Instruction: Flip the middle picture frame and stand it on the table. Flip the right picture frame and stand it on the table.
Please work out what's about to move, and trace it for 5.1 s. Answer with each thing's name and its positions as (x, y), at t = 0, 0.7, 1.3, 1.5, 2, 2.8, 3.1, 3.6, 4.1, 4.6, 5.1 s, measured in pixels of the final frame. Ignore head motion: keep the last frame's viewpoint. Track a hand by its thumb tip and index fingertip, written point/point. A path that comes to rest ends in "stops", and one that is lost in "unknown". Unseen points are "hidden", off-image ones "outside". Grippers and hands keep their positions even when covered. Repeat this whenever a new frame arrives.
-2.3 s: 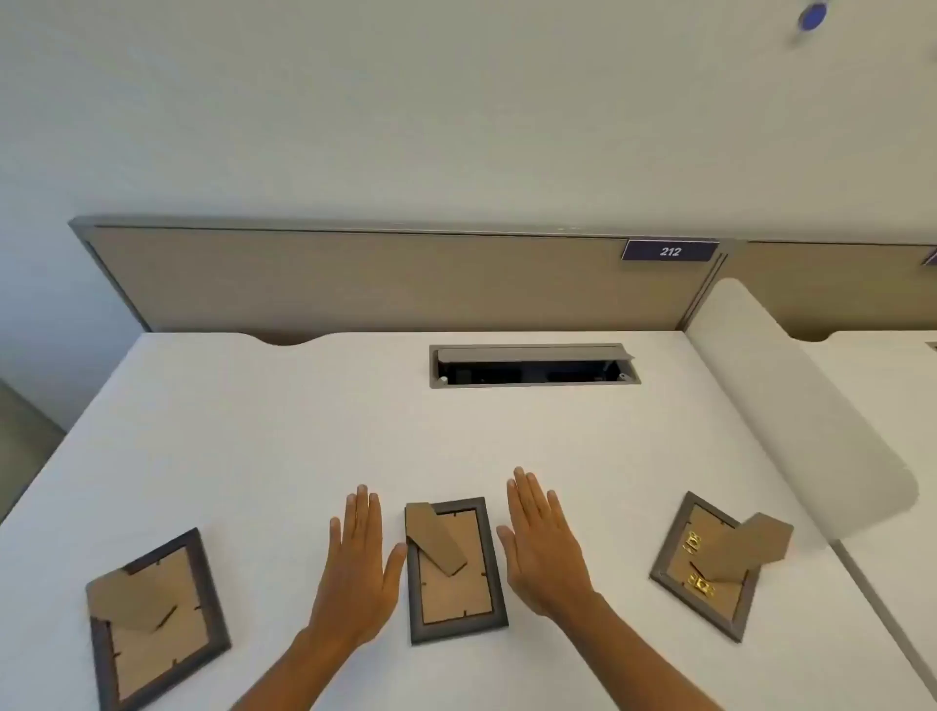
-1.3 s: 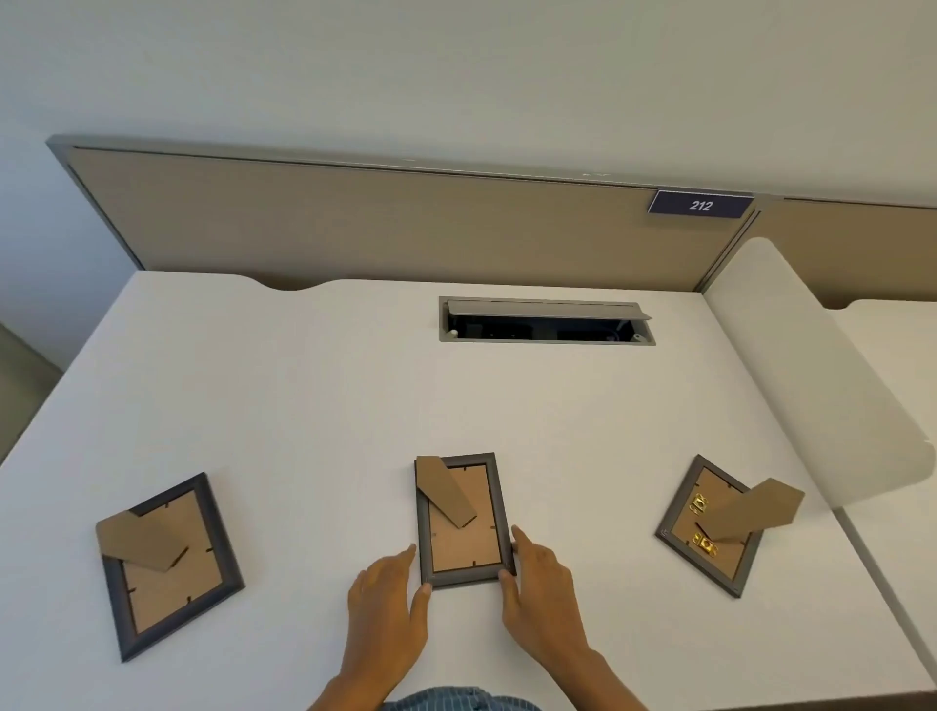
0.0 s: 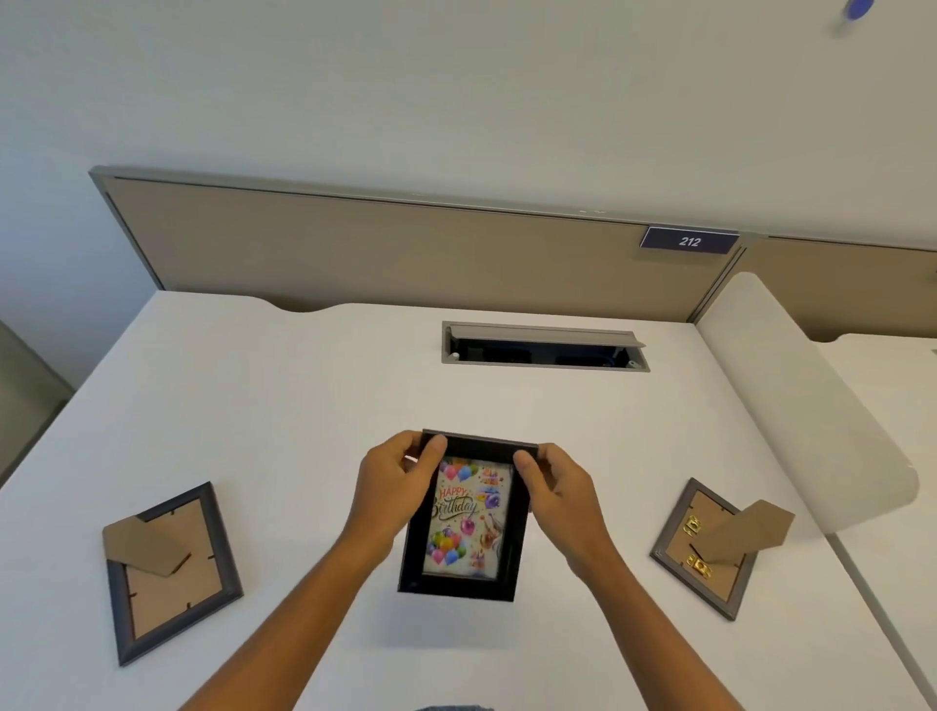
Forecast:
black picture frame with birthday print: (467, 516) (500, 508) (526, 489) stops
left hand: (438, 437)/(441, 446) (449, 418)/(466, 427) (488, 425)/(502, 429) (495, 428)/(507, 433) (502, 425)/(514, 422) (494, 429)/(502, 434) (494, 433)/(501, 441) (536, 453)/(506, 405) (661, 536)/(657, 499) (689, 577)/(660, 528) (693, 579)/(672, 530)
right hand: (520, 454)/(519, 466) (560, 424)/(541, 448) (609, 440)/(542, 454) (602, 446)/(545, 460) (591, 449)/(549, 460) (579, 454)/(535, 467) (583, 452)/(536, 464) (617, 485)/(605, 488) (698, 554)/(705, 541) (698, 595)/(735, 584) (704, 600)/(728, 574)

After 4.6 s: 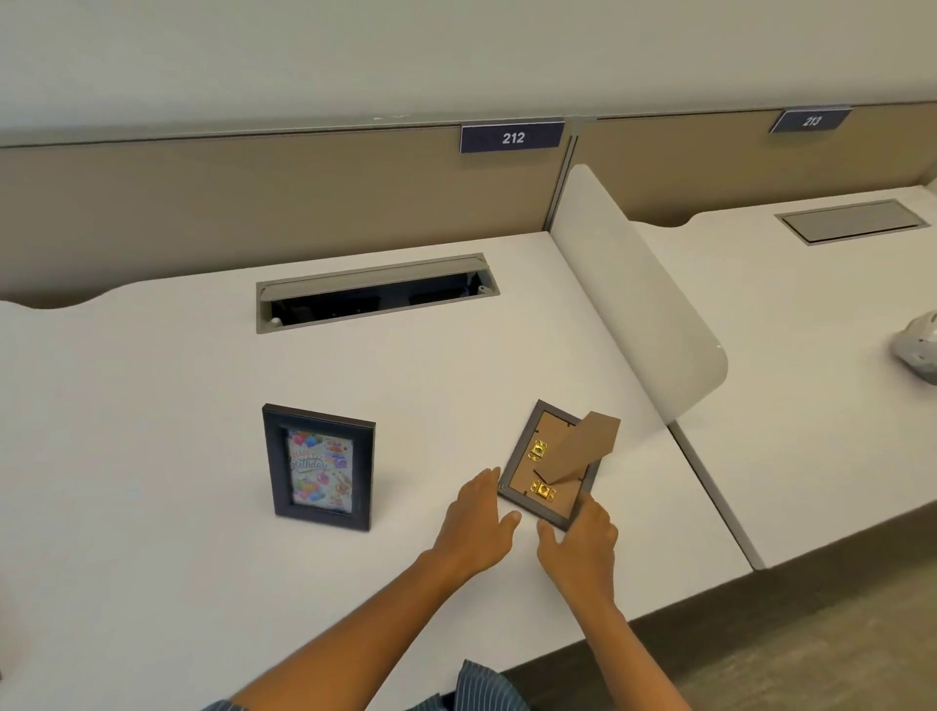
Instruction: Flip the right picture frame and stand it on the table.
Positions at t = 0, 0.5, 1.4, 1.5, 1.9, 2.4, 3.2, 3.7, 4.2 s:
black picture frame with flower pot print: (552, 465) (554, 464) (524, 484) (523, 493) (525, 482) (536, 464) (545, 440) (543, 437) (543, 430)
left hand: (519, 511)/(496, 465) (528, 509)/(510, 463) (516, 388)/(512, 401) (512, 390)/(510, 406) (499, 383)/(501, 389) (516, 408)/(519, 405) (528, 384)/(531, 381) (526, 381)/(520, 379) (516, 370)/(490, 316)
right hand: (538, 521)/(576, 498) (544, 525)/(569, 491) (590, 421)/(579, 448) (591, 421)/(578, 450) (610, 413)/(565, 433) (622, 412)/(564, 436) (611, 388)/(568, 418) (614, 384)/(563, 412) (590, 392)/(613, 362)

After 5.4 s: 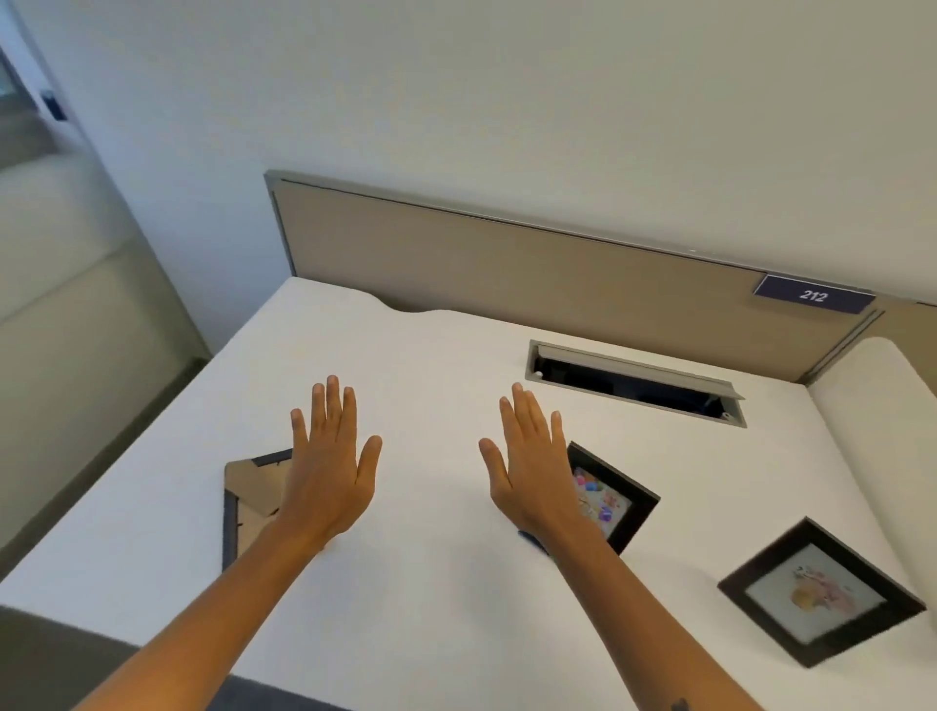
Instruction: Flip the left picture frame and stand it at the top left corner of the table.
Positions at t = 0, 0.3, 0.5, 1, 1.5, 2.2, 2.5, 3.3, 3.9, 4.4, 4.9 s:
brown picture frame with donut print: (259, 506) (259, 506) (259, 506) (259, 506) (293, 509) (304, 480) (326, 493) (346, 496) (354, 477) (350, 455) (331, 371)
left hand: (374, 440)/(348, 394) (273, 484)/(248, 445) (240, 513)/(214, 474) (250, 572)/(203, 547) (261, 582)/(227, 535) (226, 443)/(223, 443) (239, 417)/(251, 423) (284, 418)/(294, 420) (300, 415)/(311, 413) (299, 396)/(309, 395) (284, 319)/(290, 316)
right hand: (488, 438)/(505, 397) (372, 464)/(389, 421) (316, 489)/(334, 449) (286, 547)/(322, 497) (302, 566)/(313, 514) (317, 426)/(324, 435) (343, 403)/(354, 437) (388, 400)/(357, 456) (395, 406)/(365, 439) (389, 382)/(359, 426) (362, 309)/(340, 345)

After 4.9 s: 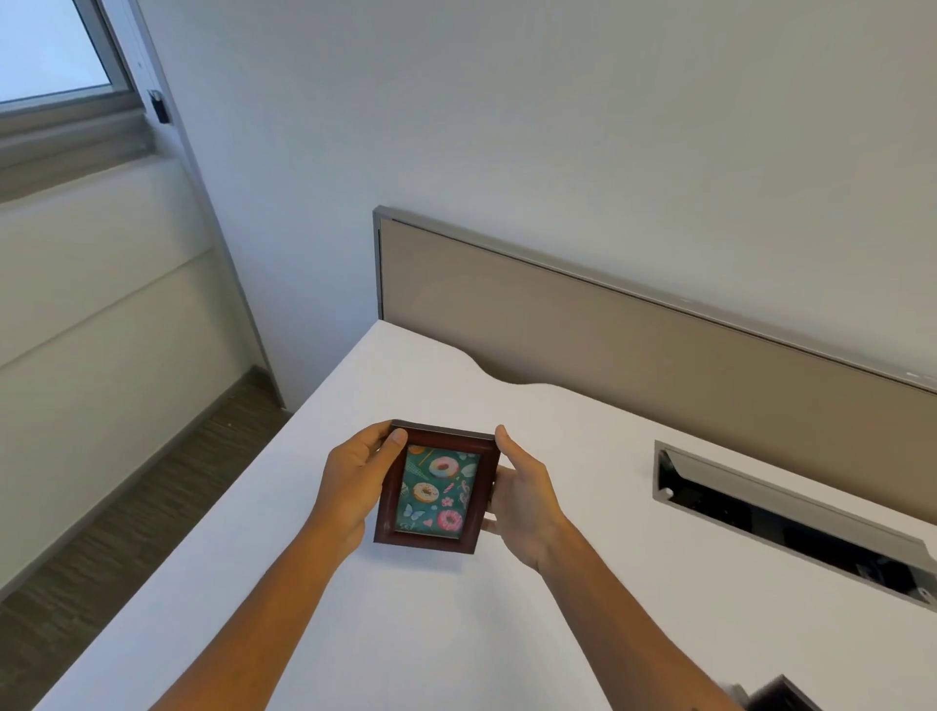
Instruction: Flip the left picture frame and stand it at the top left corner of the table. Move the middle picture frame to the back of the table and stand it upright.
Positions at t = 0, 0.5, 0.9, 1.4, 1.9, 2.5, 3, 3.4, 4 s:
brown picture frame with donut print: (436, 488) (405, 358) (393, 332) stops
left hand: (398, 432)/(405, 426) (372, 316)/(379, 315) (362, 294)/(369, 295) (362, 293)/(366, 298) (372, 367)/(335, 352) (473, 489)/(438, 435) (635, 609)/(598, 518) outside/(738, 628) outside/(742, 687)
right hand: (498, 430)/(456, 461) (442, 311)/(420, 343) (423, 286)/(405, 311) (422, 282)/(404, 314) (452, 348)/(466, 341) (568, 450)/(590, 419) (773, 603)/(793, 560) outside outside

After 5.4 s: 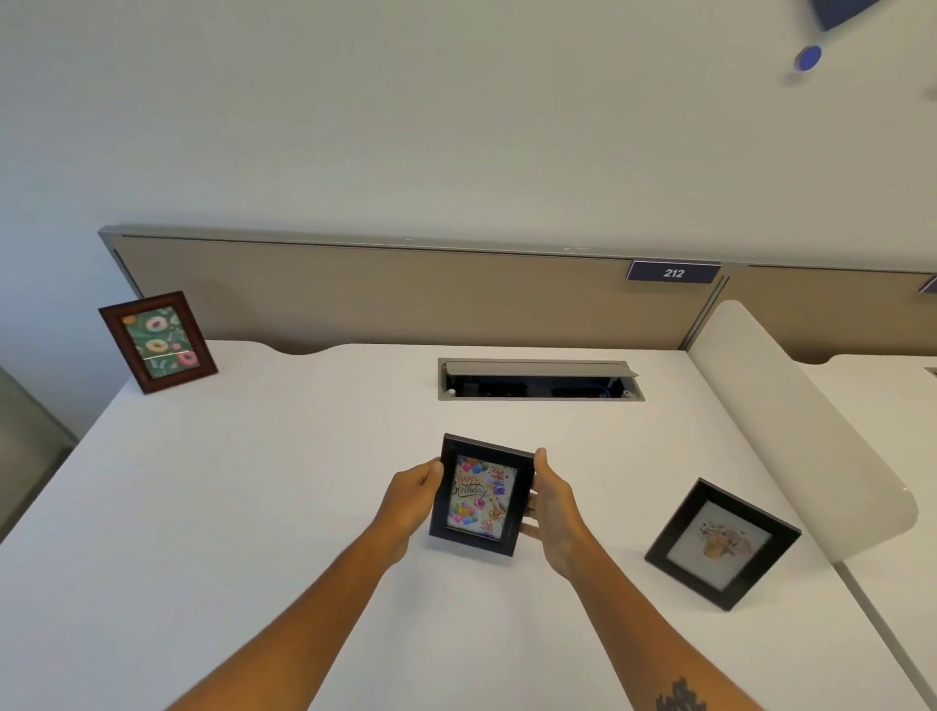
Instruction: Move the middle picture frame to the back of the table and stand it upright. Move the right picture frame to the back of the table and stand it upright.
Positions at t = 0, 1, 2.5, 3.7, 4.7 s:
black picture frame with birthday print: (482, 495) (406, 350) (407, 358) stops
left hand: (438, 461)/(451, 471) (368, 325)/(373, 336) (381, 358)/(362, 353) (528, 497)/(517, 453) (678, 500)/(659, 498)
right hand: (536, 451)/(503, 465) (438, 306)/(421, 330) (464, 353)/(470, 356) (668, 491)/(694, 470) (817, 532)/(751, 534)

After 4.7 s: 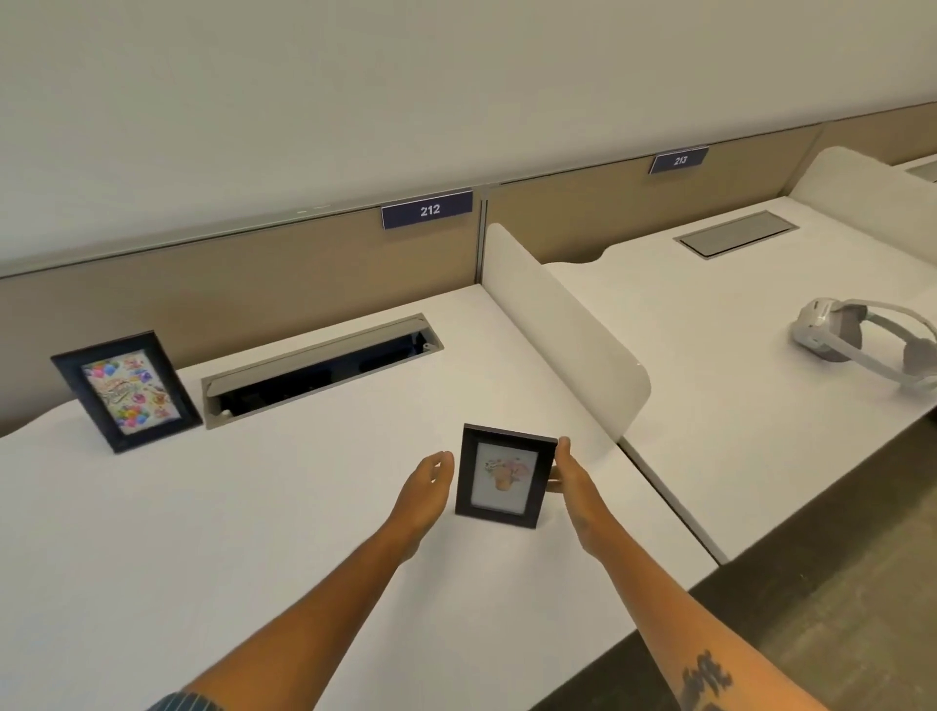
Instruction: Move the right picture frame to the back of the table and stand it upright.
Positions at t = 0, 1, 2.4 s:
black picture frame with flower pot print: (505, 476) (507, 414) (469, 295)
left hand: (448, 453)/(444, 452) (467, 398)/(476, 415) (439, 279)/(449, 289)
right hand: (565, 436)/(525, 454) (554, 366)/(518, 388) (501, 258)/(481, 276)

